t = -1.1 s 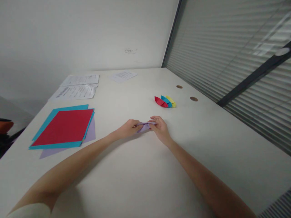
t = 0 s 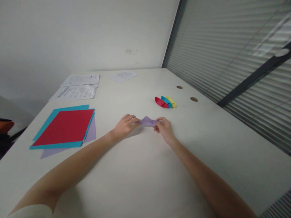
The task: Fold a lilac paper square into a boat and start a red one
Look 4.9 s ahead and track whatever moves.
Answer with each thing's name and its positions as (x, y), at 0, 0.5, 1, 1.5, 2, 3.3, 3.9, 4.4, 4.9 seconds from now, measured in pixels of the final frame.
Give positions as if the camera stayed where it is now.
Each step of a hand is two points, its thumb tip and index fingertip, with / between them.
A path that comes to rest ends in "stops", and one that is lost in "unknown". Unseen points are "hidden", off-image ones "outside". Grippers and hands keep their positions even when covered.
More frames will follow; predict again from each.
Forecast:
left hand: (138, 127)/(141, 125) (137, 125)/(139, 125) (137, 126)/(139, 125) (136, 125)/(137, 125) (136, 125)/(135, 124) (138, 129)/(137, 127) (136, 126)/(136, 126) stops
right hand: (155, 123)/(156, 122) (149, 129)/(147, 125) (151, 128)/(148, 127) (151, 127)/(148, 126) (152, 126)/(150, 128) (149, 129)/(150, 129) (152, 127)/(150, 128) stops

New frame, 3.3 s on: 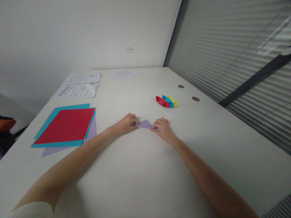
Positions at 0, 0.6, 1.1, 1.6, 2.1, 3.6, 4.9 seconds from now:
folded lilac paper: (145, 125) (145, 123) (146, 123) (145, 123) (145, 123) (147, 120) (145, 126)
left hand: (139, 128)/(138, 126) (137, 125)/(137, 125) (137, 124)/(137, 124) (137, 125)/(135, 124) (138, 124)/(137, 121) (142, 124)/(145, 123) (142, 129)/(138, 127)
right hand: (150, 129)/(152, 129) (153, 126)/(151, 128) (156, 126)/(153, 128) (154, 126)/(152, 128) (153, 126)/(151, 126) (153, 122)/(154, 118) (150, 128)/(150, 128)

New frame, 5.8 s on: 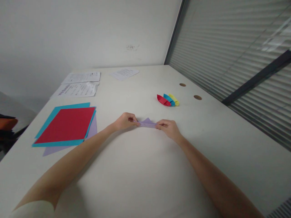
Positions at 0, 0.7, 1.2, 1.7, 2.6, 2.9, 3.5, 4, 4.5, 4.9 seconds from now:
folded lilac paper: (148, 124) (147, 122) (148, 120) (146, 121) (148, 111) (148, 111) (146, 114) stops
left hand: (140, 124)/(136, 124) (140, 122)/(136, 122) (141, 120)/(136, 116) (144, 118)/(143, 116) (150, 108)/(155, 103) (150, 108)/(155, 101) (151, 108)/(154, 109) (150, 108)/(155, 102) (150, 109)/(154, 105) (151, 107)/(153, 109)
right hand: (155, 126)/(156, 128) (156, 125)/(157, 126) (157, 122)/(160, 118) (151, 127)/(152, 126) (150, 103)/(151, 104) (150, 103)/(151, 105) (150, 103)/(151, 106) (150, 103)/(150, 107) (149, 103)/(150, 106) (149, 103)/(150, 104)

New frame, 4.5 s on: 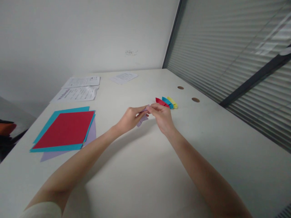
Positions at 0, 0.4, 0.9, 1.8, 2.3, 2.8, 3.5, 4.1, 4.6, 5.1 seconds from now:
folded lilac paper: (143, 119) (143, 118) (139, 118) (140, 122) (139, 120) (137, 120) (144, 110) (144, 106) (144, 116) (145, 126)
left hand: (148, 113)/(152, 109) (149, 111)/(151, 113) (148, 111)/(146, 116) (148, 112)/(149, 117) (148, 116)/(147, 117) (147, 109)/(145, 114) (146, 115)/(145, 111) (137, 106)/(139, 106) (140, 116)/(140, 119) (139, 123)/(141, 126)
right hand: (146, 108)/(147, 110) (146, 107)/(147, 108) (145, 108)/(146, 106) (145, 110)/(146, 111) (148, 107)/(149, 111) (149, 109)/(148, 106) (154, 103)/(155, 106) (153, 106)/(150, 105) (151, 115)/(149, 117) (150, 125)/(151, 126)

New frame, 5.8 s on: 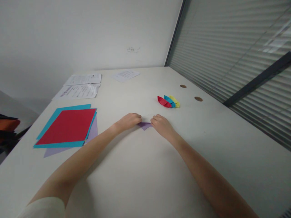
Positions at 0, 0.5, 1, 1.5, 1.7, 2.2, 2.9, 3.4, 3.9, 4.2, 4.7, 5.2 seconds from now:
folded lilac paper: (145, 125) (148, 121) (147, 115) (147, 116) (147, 114) (148, 113) (148, 116) (147, 117) (145, 116) (144, 121) (144, 126) (143, 122)
left hand: (139, 121)/(139, 124) (144, 122)/(143, 123) (143, 116)/(139, 115) (142, 115)/(138, 114) (141, 113)/(139, 112) (139, 111)/(137, 111) (143, 115)/(140, 115) (146, 117)/(144, 115) (142, 116)/(141, 117) (142, 118)/(142, 118) (141, 123)/(141, 126) (145, 122)/(147, 119)
right hand: (152, 122)/(152, 125) (150, 126)/(150, 121) (153, 119)/(154, 114) (155, 118)/(156, 118) (156, 116)/(157, 114) (157, 115)/(156, 113) (153, 117)/(152, 116) (152, 119)/(151, 117) (153, 119)/(151, 118) (151, 121)/(148, 123) (147, 125)/(148, 127) (148, 119)/(147, 119)

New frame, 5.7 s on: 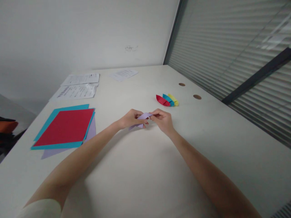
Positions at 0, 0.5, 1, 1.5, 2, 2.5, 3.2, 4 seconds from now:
left hand: (148, 123)/(148, 121) (150, 120)/(149, 118) (150, 121)/(147, 123) (151, 120)/(148, 121) (152, 118)/(151, 119) (151, 115)/(150, 120) (148, 114)/(148, 120) (151, 117)/(150, 121)
right hand: (149, 116)/(149, 115) (151, 115)/(151, 115) (150, 115)/(151, 115) (150, 118)/(149, 115) (152, 115)/(150, 115) (151, 114)/(150, 114) (150, 113)/(151, 116) (154, 109)/(154, 113)

